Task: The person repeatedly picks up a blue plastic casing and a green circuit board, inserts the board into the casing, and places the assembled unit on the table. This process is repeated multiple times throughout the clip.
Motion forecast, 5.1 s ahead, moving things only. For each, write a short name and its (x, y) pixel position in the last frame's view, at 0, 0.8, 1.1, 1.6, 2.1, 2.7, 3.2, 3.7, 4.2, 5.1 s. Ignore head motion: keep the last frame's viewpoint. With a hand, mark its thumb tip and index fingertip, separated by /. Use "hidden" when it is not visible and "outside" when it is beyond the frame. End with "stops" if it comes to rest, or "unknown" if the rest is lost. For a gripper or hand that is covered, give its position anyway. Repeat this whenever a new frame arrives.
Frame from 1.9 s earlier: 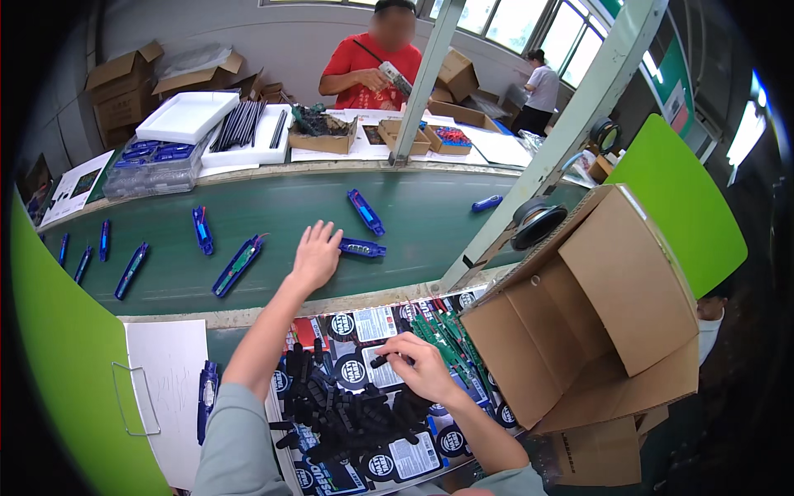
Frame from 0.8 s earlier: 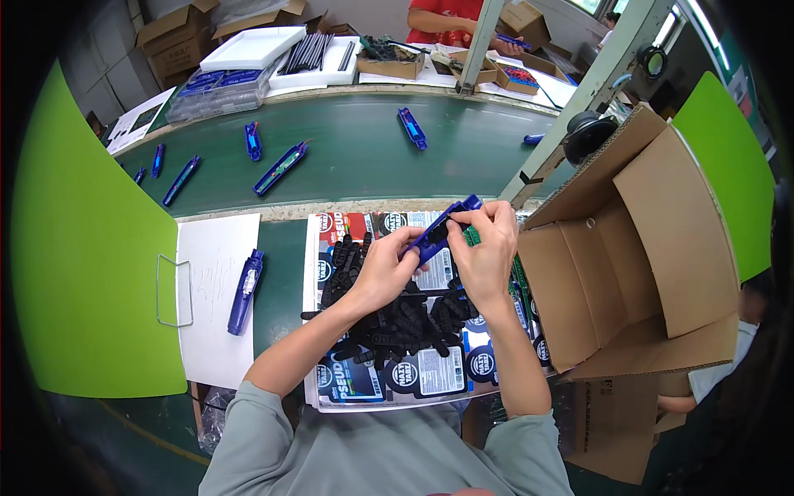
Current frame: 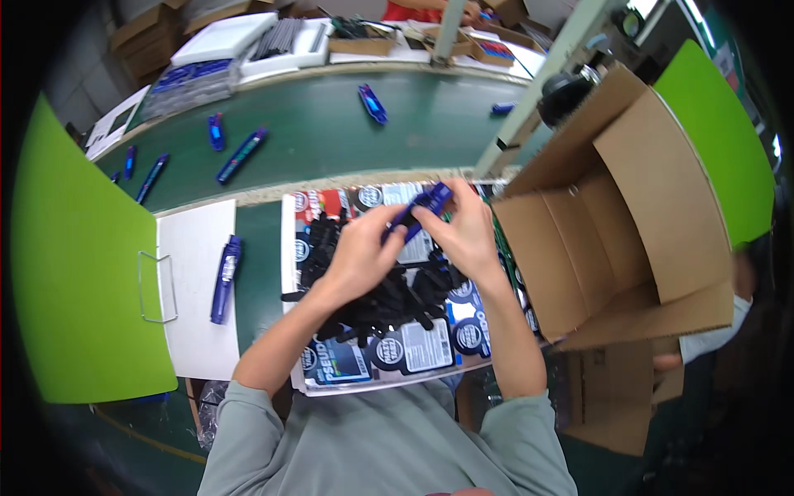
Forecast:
blue plastic casing: (418, 212) (381, 235) (390, 238) (380, 226) (386, 232) (388, 232) (393, 229) (391, 229) (396, 236) (385, 225)
green circuit board: hidden hidden (456, 220) (485, 204) (389, 246) (387, 241) (398, 235) (392, 242) (397, 231) (386, 211)
black button strip: (418, 211) (387, 222) (398, 224) (388, 212) (394, 216) (396, 216) (402, 212) (401, 211) hidden hidden
left hand: (403, 226)/(403, 208) (384, 234)/(390, 227) (394, 238)/(401, 223) (387, 224)/(395, 213) (377, 223)/(395, 210) (381, 225)/(399, 207) (384, 223)/(404, 207) (385, 221)/(404, 203) (390, 224)/(407, 206) (393, 230)/(403, 213)
right hand: (421, 209)/(435, 189) (452, 210)/(458, 202) (457, 212)/(457, 202) (488, 186)/(489, 167) (417, 227)/(421, 207) (413, 223)/(413, 204) (424, 219)/(427, 201) (419, 226)/(420, 207) (417, 220)/(422, 200) (399, 205)/(416, 181)

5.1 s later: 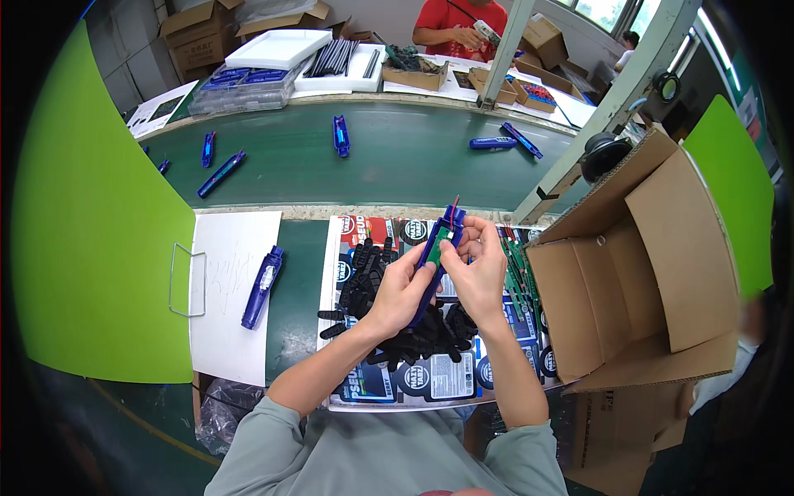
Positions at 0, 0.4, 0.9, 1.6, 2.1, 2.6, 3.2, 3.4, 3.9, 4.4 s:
blue plastic casing: (435, 260) (407, 192) (382, 149) (339, 164) stops
blue plastic casing: (262, 286) (262, 286) (262, 286) (262, 286) (278, 269) (416, 247) (436, 259) (424, 253) (412, 252) (420, 253)
green circuit board: (438, 248) (407, 190) (382, 148) (342, 161) stops
black button strip: hidden hidden hidden (428, 243) (433, 253) (420, 255) (433, 261) (424, 255) (413, 252) (422, 254)
left hand: (434, 264)/(444, 249) (405, 212)/(410, 197) (370, 164)/(371, 155) (294, 201)/(290, 191) (271, 276)/(271, 265) (400, 273)/(408, 243) (418, 269)/(425, 252) (410, 266)/(417, 242) (407, 260)/(410, 246) (416, 261)/(419, 248)
right hand: (443, 242)/(460, 221) (456, 246)/(465, 232) (397, 254)/(396, 238) (433, 250)/(426, 235) (440, 252)/(443, 241) (434, 250)/(441, 244) (435, 257)/(456, 237) (477, 253)/(482, 243) (486, 258)/(486, 255) (514, 234)/(520, 230)

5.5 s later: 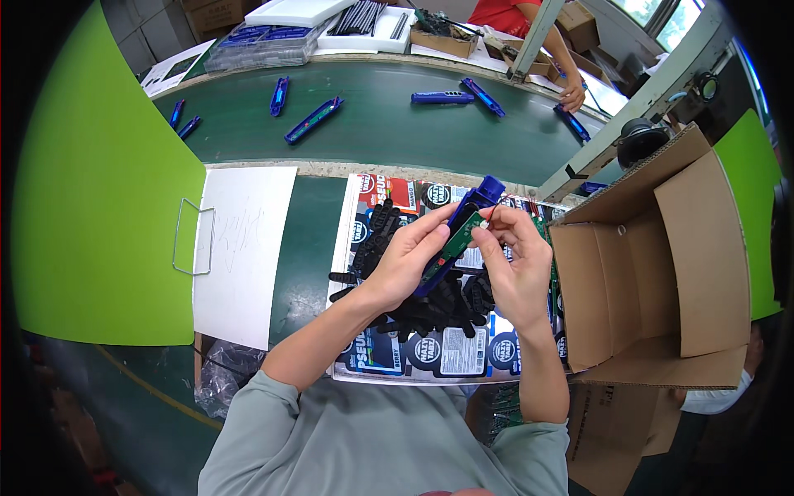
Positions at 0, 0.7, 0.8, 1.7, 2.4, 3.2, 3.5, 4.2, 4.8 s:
blue plastic casing: (458, 234) (509, 228) (508, 226) (391, 87) (306, 118) stops
blue plastic casing: (442, 98) (442, 98) (442, 98) (442, 98) (418, 80) (506, 204) (513, 228) (483, 218) (479, 211)
green circuit board: (457, 244) (500, 216) (501, 214) (395, 74) (311, 117) stops
green circuit board: hidden hidden hidden hidden hidden hidden hidden (525, 236) (545, 240)
black button strip: hidden hidden hidden hidden (485, 252) (497, 213) (485, 210) (457, 205) (468, 204)
left hand: (446, 227)/(458, 204) (460, 239)/(466, 207) (459, 239)/(464, 205) (368, 130)/(373, 122) (394, 103)/(396, 89) (482, 225)/(484, 218) (482, 231)/(477, 226) (441, 219)/(445, 217) (453, 221)/(460, 219)
right hand: (476, 233)/(482, 217) (475, 219)/(501, 193) (473, 219)/(498, 194) (407, 244)/(411, 238) (494, 258)/(496, 245) (511, 210)/(519, 207) (517, 229)/(556, 205) (524, 249)/(528, 246) (548, 236)/(549, 233)

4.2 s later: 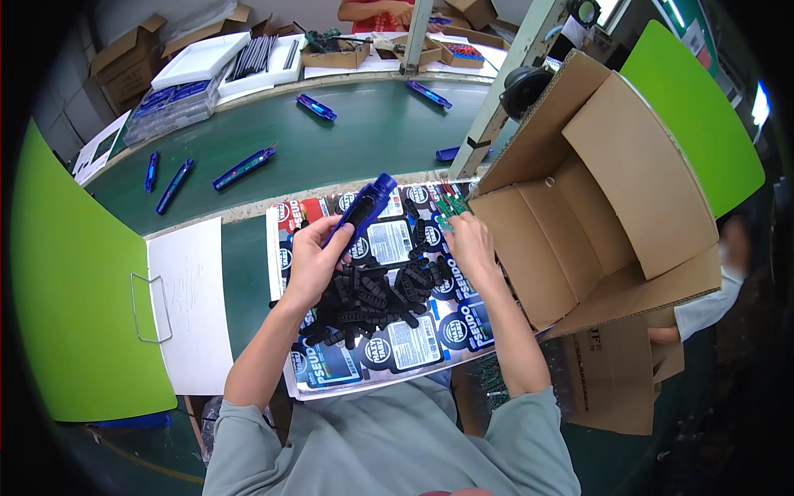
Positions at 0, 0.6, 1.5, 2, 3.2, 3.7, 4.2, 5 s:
blue plastic casing: (360, 213) (357, 207) (363, 229) (359, 219) (382, 222) (351, 179) (295, 145) (253, 156)
blue plastic casing: (450, 154) (450, 154) (450, 154) (450, 154) (450, 154) (450, 154) (450, 154) (379, 145)
green circuit board: (448, 218) (459, 215) (426, 240) (384, 238) (389, 218) (358, 180) (296, 145) (257, 152)
black button strip: (362, 210) (373, 205) (387, 223) (392, 216) hidden hidden hidden hidden
black button strip: hidden hidden hidden hidden hidden hidden (414, 250) (442, 237)
left hand: (350, 227)/(356, 224) (362, 226)/(371, 222) (379, 237)/(386, 243) (369, 231)/(386, 217) (395, 247)/(404, 226) (354, 214)/(358, 200) (280, 163)/(279, 157) (381, 166)/(383, 158)
right hand: (450, 231)/(453, 227) (462, 211)/(463, 208) (458, 213)/(450, 202) (418, 225)/(428, 207) (408, 217)/(436, 183) (418, 221)/(433, 198) (423, 259)/(414, 254) (447, 240)/(451, 228)

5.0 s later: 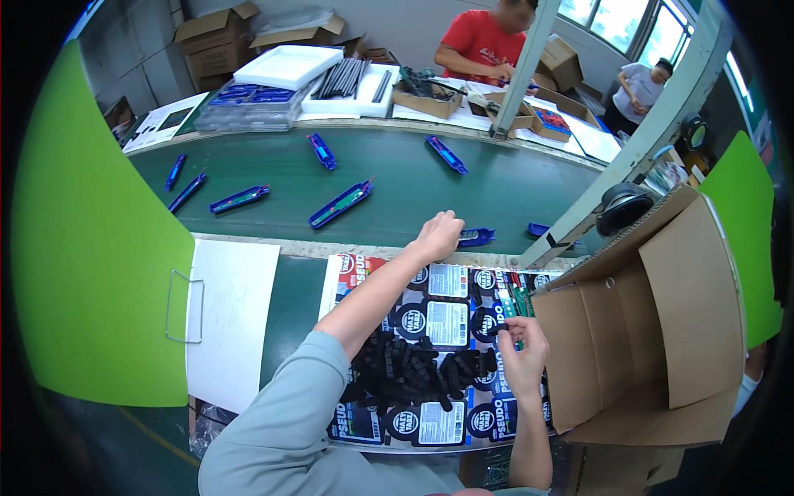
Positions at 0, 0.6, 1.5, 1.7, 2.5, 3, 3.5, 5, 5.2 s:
blue plastic casing: (466, 238) (505, 316) (494, 354) (486, 350) (441, 342) (450, 367) (447, 376) (408, 209) (403, 206)
green circuit board: hidden hidden hidden hidden (513, 345) (453, 376) (445, 380) (408, 208) (403, 205)
black button strip: (498, 329) (483, 292) (451, 287) (450, 291) (449, 292) (466, 300) (463, 299) hidden hidden
left hand: (452, 233)/(457, 225) (467, 299)/(473, 280) (440, 298)/(442, 285) (438, 303)/(440, 289) (440, 305)/(443, 291) (445, 306)/(463, 296) (447, 306)/(461, 292) (378, 208)/(383, 199) (370, 209)/(375, 198)
right hand: (502, 333)/(509, 322) (497, 289)/(505, 283) (512, 304)/(515, 296) (504, 299)/(508, 290) (526, 296)/(530, 285) (481, 320)/(489, 302) (475, 319)/(481, 302) (473, 323)/(480, 310) (481, 324)/(484, 309)

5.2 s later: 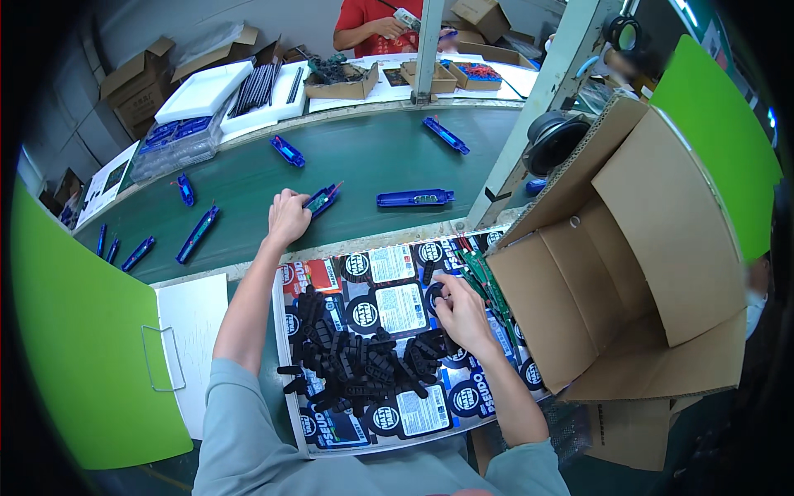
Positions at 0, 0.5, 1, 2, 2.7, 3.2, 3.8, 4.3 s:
blue plastic casing: (318, 202) (279, 224) stops
blue plastic casing: (416, 198) (416, 202) (429, 246) (377, 276) (383, 283) (391, 306) (392, 311) (403, 318)
green circuit board: (319, 201) (282, 220) stops
green circuit board: hidden hidden hidden hidden (469, 267) (410, 308) (399, 311) (413, 291)
black button strip: (437, 291) (450, 292) (442, 247) (380, 263) (391, 269) (404, 278) (405, 278) hidden
left hand: (303, 210)/(306, 198) (402, 207)/(406, 195) (408, 253)/(414, 238) (370, 280)/(369, 264) (381, 284)/(380, 268) (381, 285)/(400, 273) (383, 289)/(401, 275) (400, 301)/(410, 278)
right hand: (440, 299)/(439, 284) (457, 296)/(457, 284) (448, 250)/(455, 241) (475, 275)/(478, 273) (471, 274)/(470, 260) (435, 292)/(441, 269) (416, 299)/(417, 279) (420, 290)/(435, 260)

